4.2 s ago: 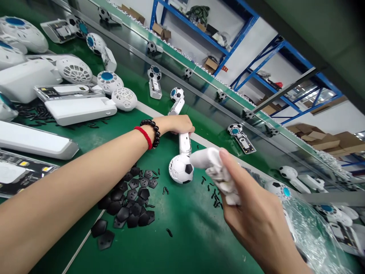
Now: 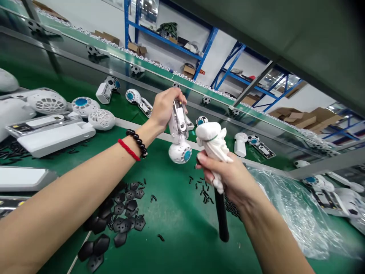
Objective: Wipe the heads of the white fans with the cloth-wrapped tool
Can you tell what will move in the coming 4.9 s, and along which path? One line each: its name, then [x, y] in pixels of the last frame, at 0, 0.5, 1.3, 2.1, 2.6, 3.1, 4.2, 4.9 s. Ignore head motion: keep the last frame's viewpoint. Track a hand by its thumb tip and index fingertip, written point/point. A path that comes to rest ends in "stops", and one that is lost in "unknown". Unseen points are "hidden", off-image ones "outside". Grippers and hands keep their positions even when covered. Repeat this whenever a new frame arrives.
cloth-wrapped hammer with black handle: [217, 171] [202, 171] [203, 169] [217, 174] [167, 204] hidden [198, 163] [184, 163]
white soccer-ball fan: [180, 135] [179, 145] [178, 145] [179, 145] [172, 147] [169, 155] [159, 150] [162, 153]
left hand: [181, 90]/[180, 103] [186, 108]/[184, 118] [185, 110]/[181, 118] [184, 110]/[179, 118] [179, 114]/[177, 123] [179, 129]/[176, 134] [168, 128]/[162, 130] [171, 129]/[163, 132]
right hand: [193, 159]/[199, 161] [181, 156]/[190, 153] [182, 154]/[190, 151] [208, 168]/[193, 144] [156, 210]/[167, 215] unknown

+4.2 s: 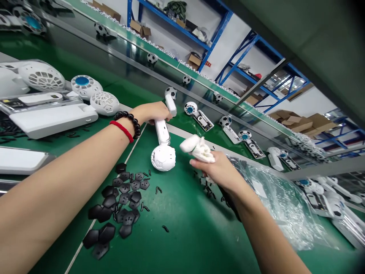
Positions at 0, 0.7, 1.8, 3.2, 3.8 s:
cloth-wrapped hammer with black handle: [206, 158] [194, 157] [188, 167] [198, 167] [185, 153]
right hand: [189, 163]/[199, 166] [174, 155]/[182, 157] [170, 156]/[180, 170] [176, 158]/[179, 161] [164, 153]/[173, 151]

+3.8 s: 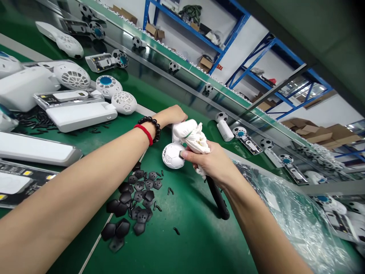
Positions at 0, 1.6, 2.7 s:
cloth-wrapped hammer with black handle: [201, 156] [208, 155] [166, 184]
right hand: [180, 154]/[188, 154] [192, 143]/[196, 151] [158, 189]/[165, 191]

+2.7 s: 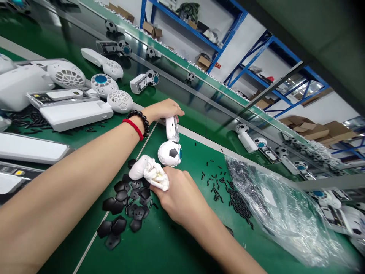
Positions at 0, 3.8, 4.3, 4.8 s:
cloth-wrapped hammer with black handle: [163, 181] [213, 183] [234, 187] [291, 189]
white soccer-ball fan: [172, 139] hidden hidden [237, 178]
right hand: [155, 186]/[161, 188] [189, 169]/[197, 169] [231, 191]/[229, 156] [275, 181]/[284, 158]

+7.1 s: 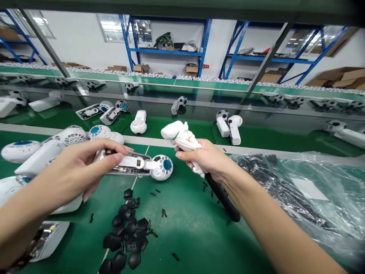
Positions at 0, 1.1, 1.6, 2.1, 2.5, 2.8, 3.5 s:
cloth-wrapped hammer with black handle: [197, 161] [183, 178] [178, 174] [180, 156] [172, 172] [177, 175] [179, 173]
white soccer-ball fan: [140, 164] [141, 163] [142, 164] [139, 162] [137, 163] [138, 165] [132, 165]
left hand: [126, 154]/[125, 155] [124, 136]/[129, 126] [123, 136]/[129, 126] [120, 135]/[128, 128] stops
right hand: [176, 156]/[177, 153] [159, 172]/[163, 169] [154, 176]/[161, 168] [165, 160]/[162, 147] [147, 174]/[146, 158] [148, 179]/[145, 164] [193, 183]/[163, 157]

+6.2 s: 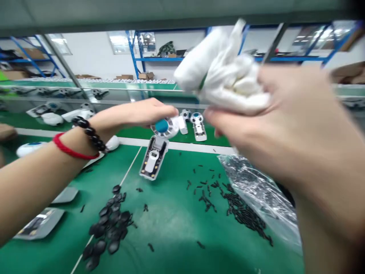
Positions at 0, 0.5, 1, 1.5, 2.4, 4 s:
cloth-wrapped hammer with black handle: [242, 91] [142, 210] [160, 161] [179, 173] hidden [165, 171]
white soccer-ball fan: hidden [159, 161] [131, 143] [144, 159] [142, 156] hidden
right hand: [207, 120]/[204, 119] [122, 219]/[126, 215] [158, 171]/[161, 171] [156, 166]/[161, 161] unknown

